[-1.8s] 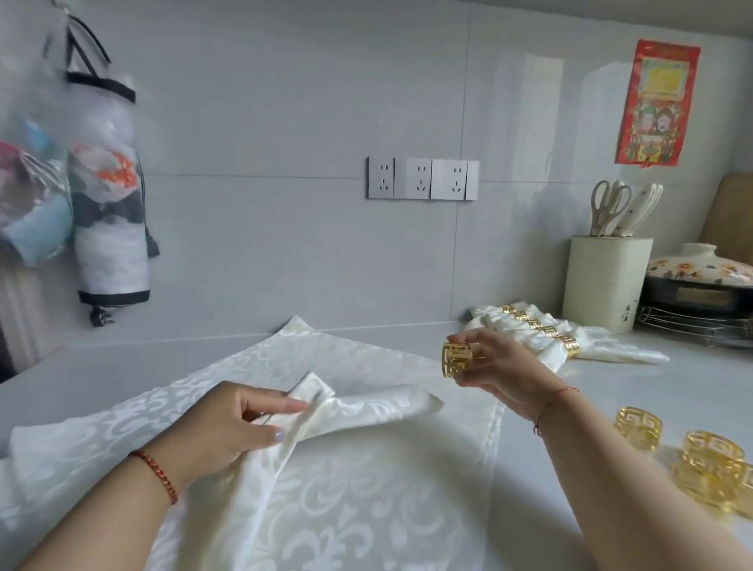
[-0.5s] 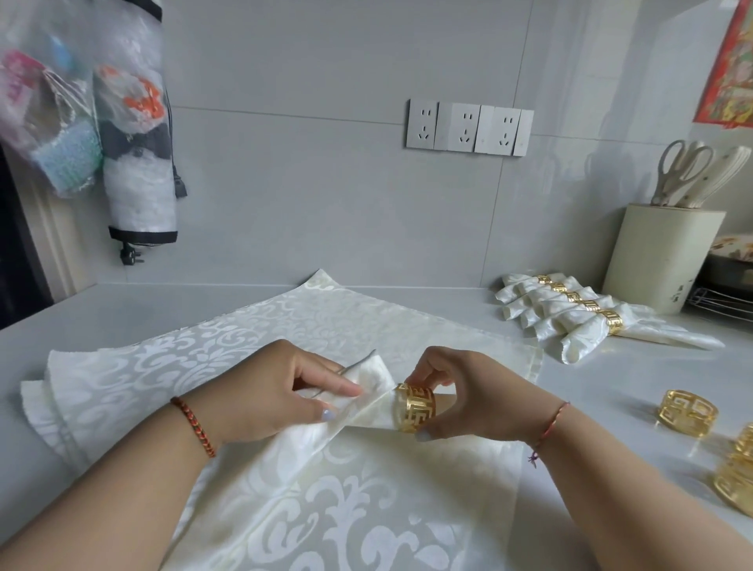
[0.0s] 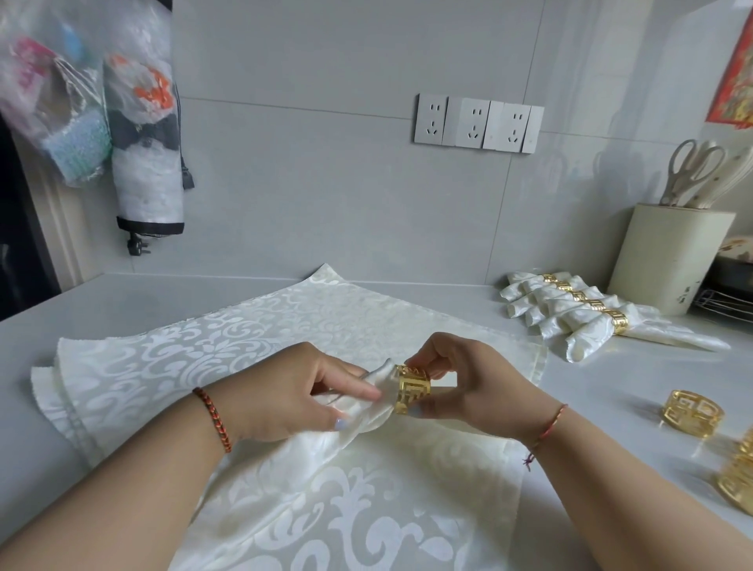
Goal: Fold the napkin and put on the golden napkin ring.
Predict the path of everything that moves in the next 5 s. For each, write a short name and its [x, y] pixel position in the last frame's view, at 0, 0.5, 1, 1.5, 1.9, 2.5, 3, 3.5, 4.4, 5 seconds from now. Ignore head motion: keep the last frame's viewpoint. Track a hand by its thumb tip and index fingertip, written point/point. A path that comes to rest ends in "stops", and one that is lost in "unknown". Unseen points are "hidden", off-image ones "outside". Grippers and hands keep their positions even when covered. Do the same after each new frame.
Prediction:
white patterned napkin: [335, 426] [339, 433] [342, 439] [357, 411] [364, 416] [353, 407] [350, 421] [346, 410] [356, 401] [349, 425]
golden napkin ring: [411, 390] [402, 399] [395, 403] [393, 376] [397, 380] [371, 383] [369, 398] [362, 388] [379, 393] [373, 413]
left hand: [347, 418]/[390, 395] [350, 429]/[390, 403] [370, 429]/[390, 404] [363, 406]/[381, 379] [403, 381]/[393, 374] [386, 383]/[372, 389] [377, 398]/[353, 396] [373, 393]/[363, 385] [338, 369]/[333, 378] [354, 408]/[347, 394]
right hand: [403, 413]/[410, 375] [401, 422]/[400, 373] [397, 430]/[392, 367] [402, 359]/[406, 385] [400, 360]/[402, 384] [413, 347]/[418, 373] [402, 355]/[410, 377] [411, 346]/[419, 372] [409, 375]/[422, 374] [406, 388]/[407, 372]

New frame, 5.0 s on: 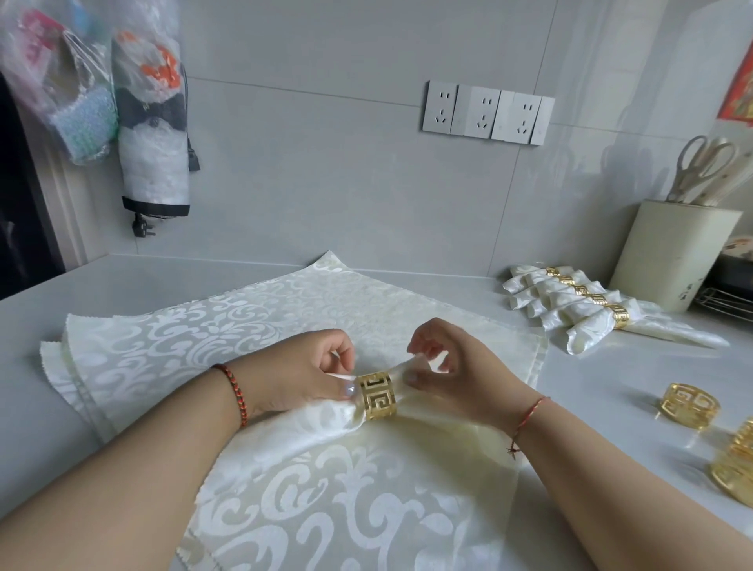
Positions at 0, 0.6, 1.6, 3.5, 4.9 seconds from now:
white patterned napkin: [353, 406] [354, 409] [367, 370] [473, 272] [476, 273]
golden napkin ring: [376, 396] [379, 397] [389, 361] [485, 272] [489, 273]
left hand: [358, 390]/[351, 377] [348, 393]/[366, 395] [344, 394]/[337, 354] [456, 262]/[460, 268] [362, 365]/[337, 383]
right hand: [409, 373]/[411, 357] [417, 419]/[383, 408] [420, 341]/[425, 356] [524, 283]/[513, 277] [393, 362]/[398, 376]

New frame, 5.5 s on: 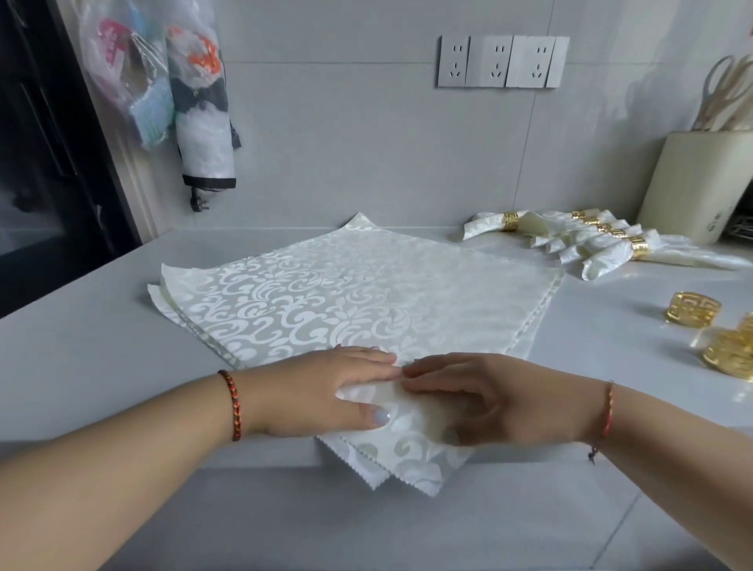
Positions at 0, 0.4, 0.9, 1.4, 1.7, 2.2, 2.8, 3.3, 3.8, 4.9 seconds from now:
white patterned napkin: [365, 318] [362, 326] [364, 297] [391, 290] [375, 326] [370, 317] [370, 313] [373, 318] stops
left hand: [389, 417]/[411, 360] [373, 440]/[408, 387] [339, 355]/[349, 359] [362, 287]/[337, 289] [340, 270]/[334, 274] [347, 256]/[336, 259] [357, 260]/[349, 261] [358, 260]/[351, 262] [367, 264]/[356, 264] [366, 273]/[364, 266]
right hand: [436, 431]/[395, 378] [439, 413]/[408, 392] [443, 343]/[449, 360] [490, 272]/[477, 303] [413, 265]/[424, 271] [405, 255]/[415, 262] [385, 259]/[393, 260] [380, 256]/[385, 253] [378, 261]/[387, 260] [383, 272]/[387, 262]

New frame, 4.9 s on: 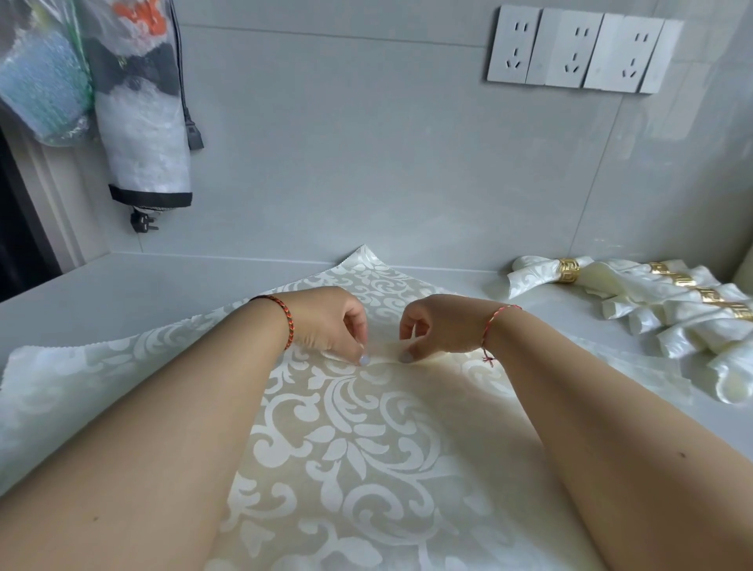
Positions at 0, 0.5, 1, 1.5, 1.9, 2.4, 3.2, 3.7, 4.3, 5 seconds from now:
white patterned napkin: [382, 459] [383, 463] [393, 468] [388, 465] [391, 461] [384, 473] [396, 479] [394, 478] [399, 499] [408, 519]
left hand: [369, 361]/[367, 347] [348, 367]/[357, 361] [371, 388]/[358, 369] [369, 389]/[352, 367] [358, 385]/[354, 372] [357, 395]/[336, 419] [321, 403]/[347, 423] [352, 442]/[343, 410] [317, 452]/[349, 468] [342, 479]/[348, 489]
right hand: [397, 359]/[403, 341] [420, 357]/[410, 358] [403, 386]/[404, 363] [407, 389]/[408, 371] [413, 380]/[414, 364] [431, 394]/[433, 394] [477, 406]/[453, 412] [454, 441]/[446, 401] [494, 440]/[466, 441] [498, 471]/[497, 482]

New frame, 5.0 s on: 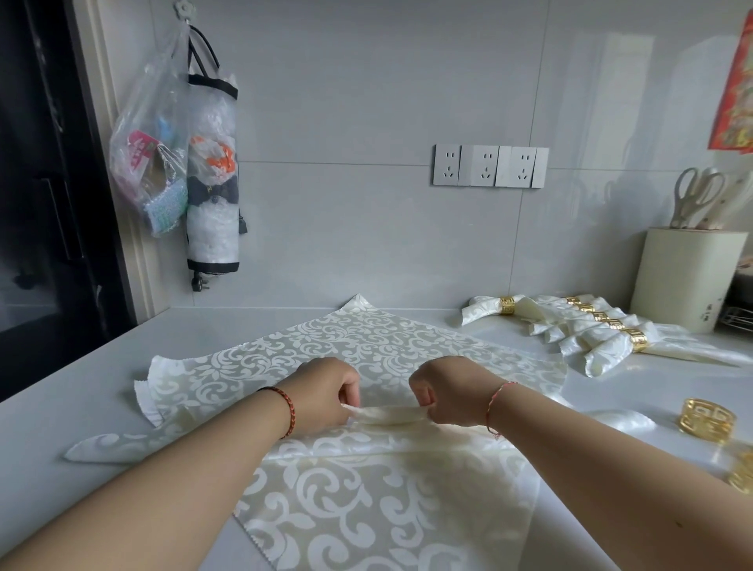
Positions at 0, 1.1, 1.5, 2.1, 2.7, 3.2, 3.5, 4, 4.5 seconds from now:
white patterned napkin: [386, 430] [388, 445] [376, 445] [351, 447] [353, 490] [338, 496] [341, 492] [395, 481] [428, 471]
left hand: [349, 414]/[353, 411] [334, 437]/[360, 442] [361, 463]/[390, 444] [327, 450]/[306, 443] [298, 510]/[301, 478] [317, 505]/[307, 507] [284, 496]/[307, 500] [377, 455]/[370, 456] [403, 440]/[394, 461]
right hand: [435, 405]/[432, 405] [453, 427]/[425, 429] [395, 454]/[361, 432] [371, 443]/[386, 441] [408, 481]/[385, 454] [413, 472]/[350, 488] [414, 469]/[351, 488] [364, 446]/[396, 462] [422, 440]/[442, 458]

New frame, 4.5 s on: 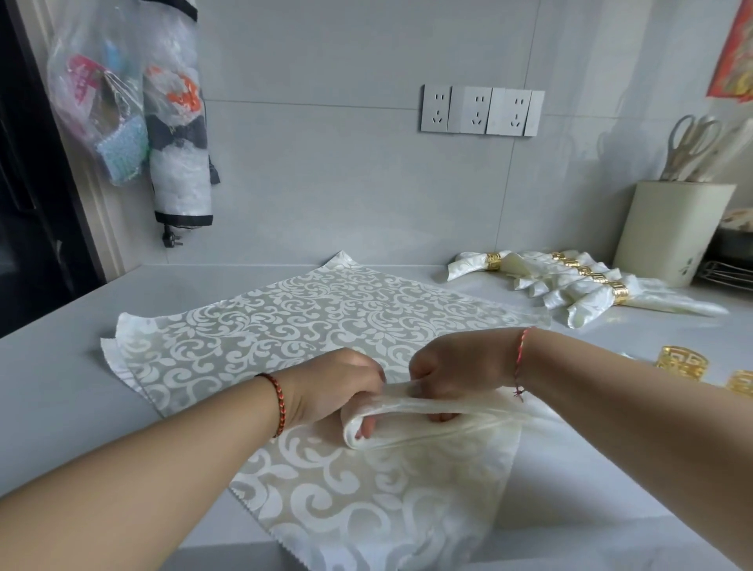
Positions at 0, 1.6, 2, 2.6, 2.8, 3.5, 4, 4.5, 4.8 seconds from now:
white patterned napkin: [412, 418] [479, 426] [481, 426] [501, 429] [481, 430] [436, 443] [439, 432] [438, 418] [454, 423]
left hand: [387, 389]/[378, 409] [416, 490]/[432, 459] [415, 493]/[434, 458] [398, 468]/[426, 450] [418, 423]/[450, 411] [441, 432]/[416, 417] [437, 435]/[433, 416] [419, 418]/[425, 388] [462, 414]/[469, 406]
right hand: [407, 389]/[426, 405] [488, 408]/[503, 403] [508, 397]/[502, 393] [517, 389]/[517, 395] [484, 395]/[486, 391] [441, 412]/[452, 407] [444, 398]/[452, 403] [460, 404]/[474, 383] [478, 401]/[487, 368]

